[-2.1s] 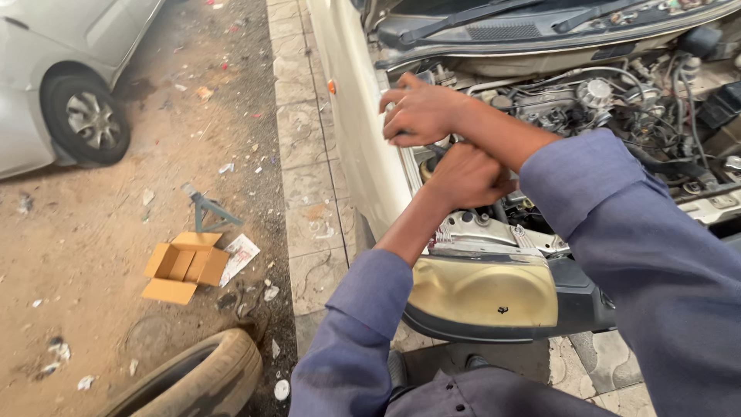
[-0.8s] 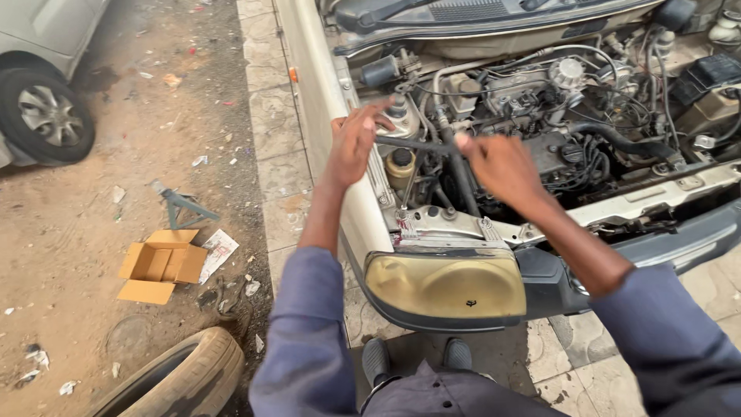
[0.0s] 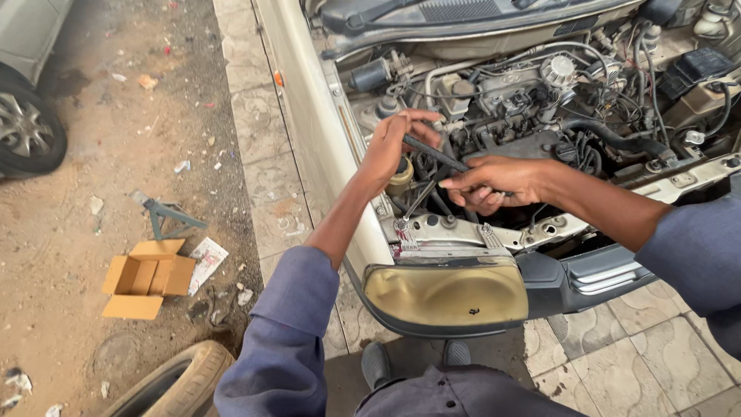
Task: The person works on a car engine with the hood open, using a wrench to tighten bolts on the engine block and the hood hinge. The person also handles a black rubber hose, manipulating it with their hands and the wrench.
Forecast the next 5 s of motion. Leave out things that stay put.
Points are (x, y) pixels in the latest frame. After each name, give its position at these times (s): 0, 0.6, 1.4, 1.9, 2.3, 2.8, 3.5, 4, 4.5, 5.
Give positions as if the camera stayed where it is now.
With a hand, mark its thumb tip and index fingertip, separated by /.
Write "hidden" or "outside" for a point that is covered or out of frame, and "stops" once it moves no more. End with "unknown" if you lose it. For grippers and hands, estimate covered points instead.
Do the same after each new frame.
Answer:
T-handle socket wrench with black grip: (438, 156) (431, 173) (420, 174) (403, 158) (395, 147) (408, 141) (407, 152) (406, 160) (411, 158) (408, 174)
left hand: (403, 112)/(435, 120) (421, 112)/(442, 130) (449, 126)/(453, 134) (461, 141)/(457, 150) (462, 156)/(458, 168) (488, 156)/(478, 152) (489, 154)/(479, 136) (492, 165)/(487, 145) (500, 184)/(492, 162) (509, 195)/(482, 191)
right hand: (445, 184)/(466, 203) (426, 183)/(430, 207) (398, 184)/(396, 205) (374, 140)/(358, 147) (367, 124)/(354, 126) (336, 163)/(325, 168) (364, 182)/(336, 171) (338, 158)/(302, 185) (330, 164)/(325, 179) (339, 175)/(349, 182)

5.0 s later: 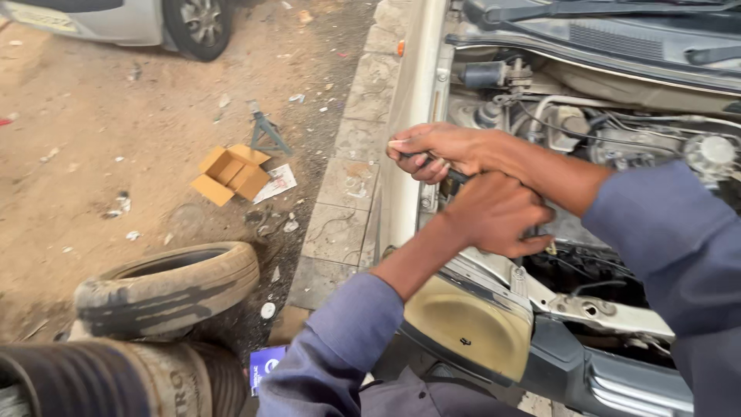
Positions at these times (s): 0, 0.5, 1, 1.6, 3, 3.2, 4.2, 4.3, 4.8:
T-handle socket wrench with black grip: (456, 175) (454, 174) (457, 167) (473, 160) (475, 174) (471, 173) (455, 177) (453, 172) (480, 159)
left hand: (548, 243)/(524, 226) (535, 220)/(516, 209) (543, 222)/(518, 214) (521, 249)/(491, 232) (449, 245)/(449, 231) (462, 236)/(454, 224) (435, 168)/(459, 169) (435, 161)/(457, 165) (455, 152)/(475, 156)
right hand: (393, 146)/(400, 157) (389, 140)/(392, 154) (400, 120)/(404, 139) (457, 92)/(448, 113) (524, 114)/(509, 121) (522, 114)/(508, 121) (539, 127)/(524, 128) (541, 136)/(532, 137) (557, 162)/(549, 157)

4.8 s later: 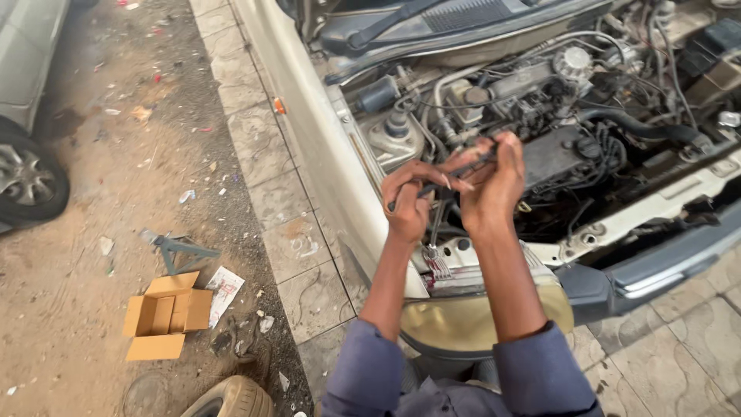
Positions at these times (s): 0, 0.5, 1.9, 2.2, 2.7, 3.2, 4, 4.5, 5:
T-handle socket wrench with black grip: (442, 180) (450, 172) (430, 195) (431, 202) (431, 207) (429, 208) (451, 244) (446, 278) (414, 216)
left hand: (420, 188)/(440, 181) (417, 170)/(446, 148) (397, 204)/(418, 184) (396, 212)/(416, 193) (397, 216)/(418, 196) (397, 218)/(418, 200) (403, 205)/(430, 184) (507, 218)/(468, 244) (491, 261)/(503, 246)
right hand: (508, 145)/(498, 145) (517, 110)/(511, 109) (483, 127)/(471, 133) (483, 136)/(470, 144) (488, 137)/(474, 146) (487, 140)/(472, 148) (514, 246)/(495, 244) (410, 301)/(402, 289) (464, 360)/(472, 363)

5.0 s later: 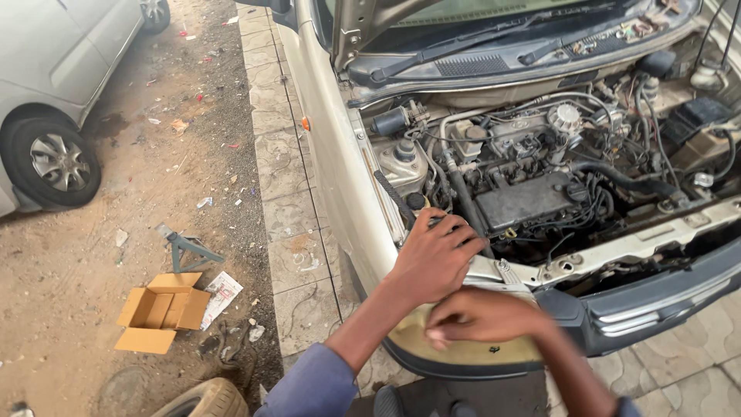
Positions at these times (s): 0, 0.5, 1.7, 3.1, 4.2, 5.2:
T-handle socket wrench with black grip: (405, 211) (427, 209) hidden hidden (432, 205) (415, 230)
left hand: (467, 255)/(478, 244) (437, 253)/(453, 233) (445, 217)/(448, 203) (479, 170)/(450, 143) (474, 232)/(483, 221) (444, 188)/(440, 181)
right hand: (434, 339)/(442, 347) (409, 198)/(405, 189) (375, 303)/(366, 304) (385, 264)/(372, 252) (385, 205)/(384, 199) (388, 271)/(390, 267)

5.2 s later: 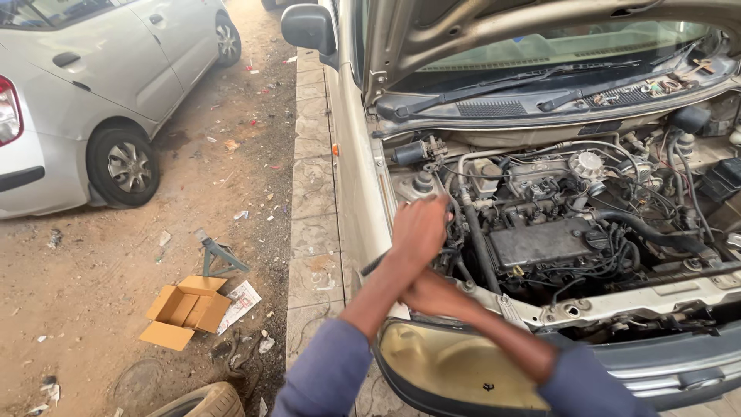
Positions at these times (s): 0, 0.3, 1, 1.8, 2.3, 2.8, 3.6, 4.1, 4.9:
T-handle socket wrench with black grip: (412, 249) (404, 255) (413, 242) (415, 236) (414, 252) (409, 277) (402, 242) (407, 225) (413, 232)
left hand: (445, 214)/(443, 208) (466, 235)/(462, 220) (458, 250)/(466, 243) (385, 207)/(375, 207) (423, 221)/(421, 218) (454, 230)/(448, 213) (455, 229)/(452, 224) (469, 272)/(452, 264) (385, 253)/(375, 251)
right hand: (383, 286)/(387, 283) (410, 279)/(408, 277) (368, 255)/(366, 250) (440, 265)/(444, 283) (388, 280)/(382, 292) (376, 283)/(356, 283) (362, 283)/(368, 285) (372, 203)/(374, 212) (433, 215)/(439, 200)

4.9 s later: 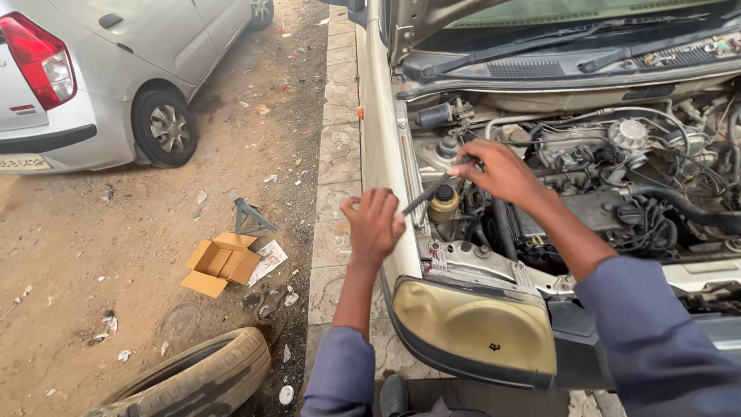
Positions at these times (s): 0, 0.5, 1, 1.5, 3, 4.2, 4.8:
T-handle socket wrench with black grip: (428, 192) (423, 199) (432, 191) (448, 215) (420, 222) (435, 206) (446, 201)
left hand: (399, 211)/(391, 209) (382, 156)/(385, 170) (388, 136)/(399, 135) (478, 167)/(490, 152) (490, 177)/(483, 166) (514, 219)/(493, 218) (433, 268)/(422, 253)
right hand: (450, 176)/(458, 162) (452, 224)/(464, 225) (432, 215)/(439, 230) (427, 231)/(428, 253) (398, 252)/(395, 257) (381, 194)/(393, 209) (480, 145)/(464, 159)

